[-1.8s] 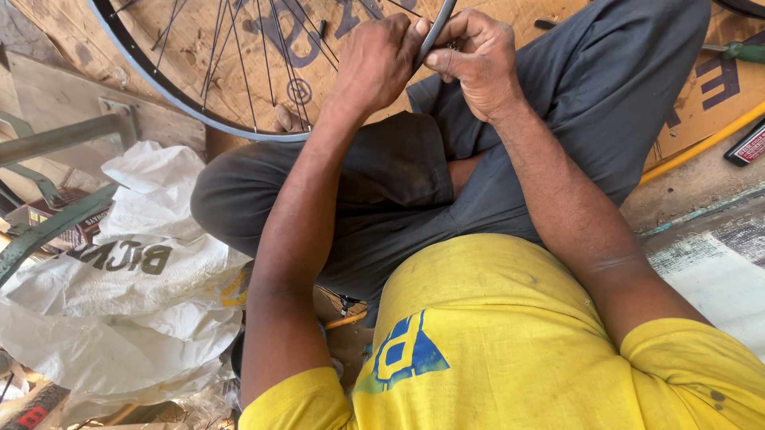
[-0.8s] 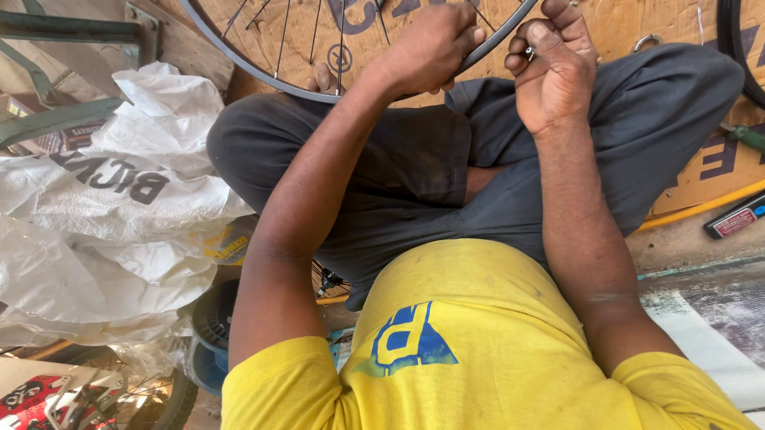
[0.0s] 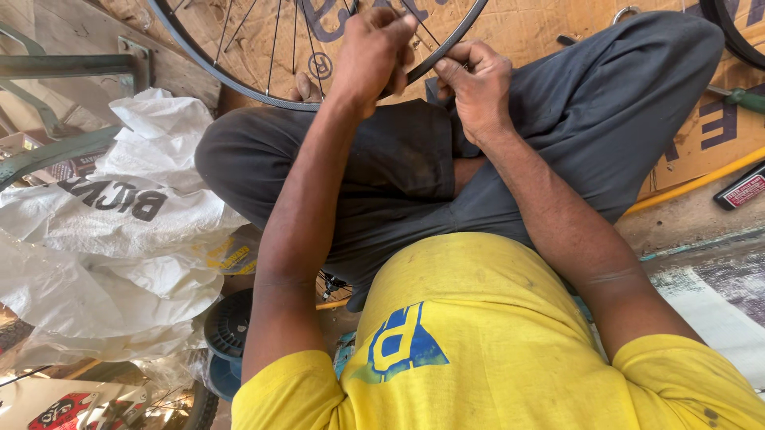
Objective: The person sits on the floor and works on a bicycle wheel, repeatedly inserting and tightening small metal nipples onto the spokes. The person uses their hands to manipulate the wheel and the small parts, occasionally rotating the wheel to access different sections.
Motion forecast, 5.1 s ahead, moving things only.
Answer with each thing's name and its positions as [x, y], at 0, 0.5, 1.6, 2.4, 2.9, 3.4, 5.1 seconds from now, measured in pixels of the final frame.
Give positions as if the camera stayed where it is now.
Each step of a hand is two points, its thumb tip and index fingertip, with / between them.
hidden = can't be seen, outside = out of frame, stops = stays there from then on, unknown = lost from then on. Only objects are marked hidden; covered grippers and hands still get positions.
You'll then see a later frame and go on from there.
spoked bicycle wheel: [305, 38] [286, 39] [292, 40] [301, 43] [331, 42] [328, 44] [291, 12]
handful of small metal spoke nipples: [471, 58] [461, 66] [459, 49] [482, 33] [498, 22] hidden hidden
left hand: [407, 23]/[397, 30] [421, 19]/[411, 26] [425, 34]/[408, 27] [435, 34]/[420, 45] [446, 40]/[436, 50] [431, 68]/[417, 76] unknown
right hand: [440, 58]/[440, 57] [434, 55]/[437, 51] [426, 56]/[440, 49] [473, 38]/[476, 24] outside outside outside

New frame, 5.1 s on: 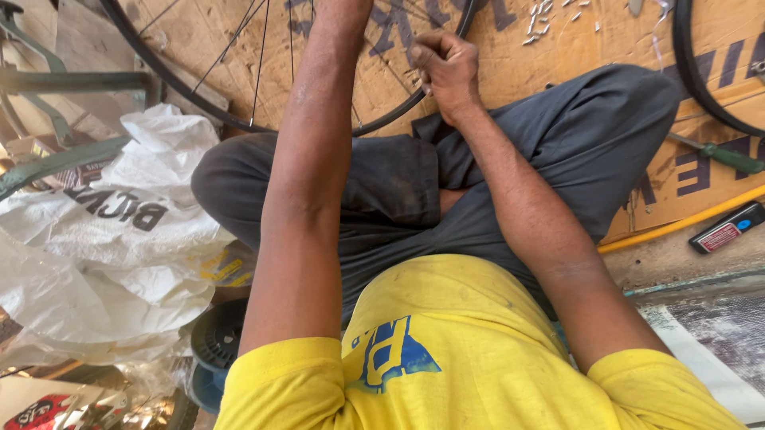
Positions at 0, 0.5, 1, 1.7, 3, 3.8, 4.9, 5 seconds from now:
spoked bicycle wheel: [281, 50] [275, 52] [272, 53] [278, 62] [275, 82] stops
right hand: [413, 47]/[414, 45] [417, 48]/[416, 48] [432, 48]/[431, 50] [462, 42]/[462, 39] [415, 82]/[422, 81] [407, 78]/[420, 82] [408, 82]/[423, 71] [410, 81]/[423, 71]

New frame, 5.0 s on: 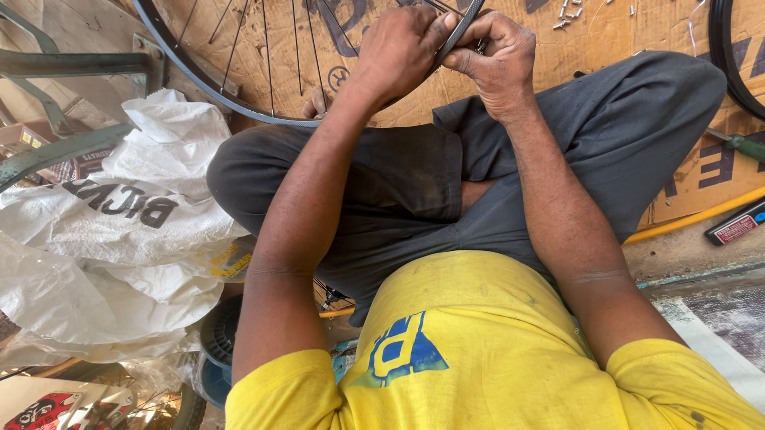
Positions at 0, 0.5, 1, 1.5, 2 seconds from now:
spoked bicycle wheel: [299, 50] [299, 40] [300, 37] [305, 41] [308, 32]
handful of small metal spoke nipples: [480, 47] [482, 45] [494, 43] [505, 40] [516, 38]
right hand: [443, 55]/[458, 43] [448, 50]/[459, 42] [452, 47]/[462, 39] [450, 47]/[461, 42] [527, 12]/outside

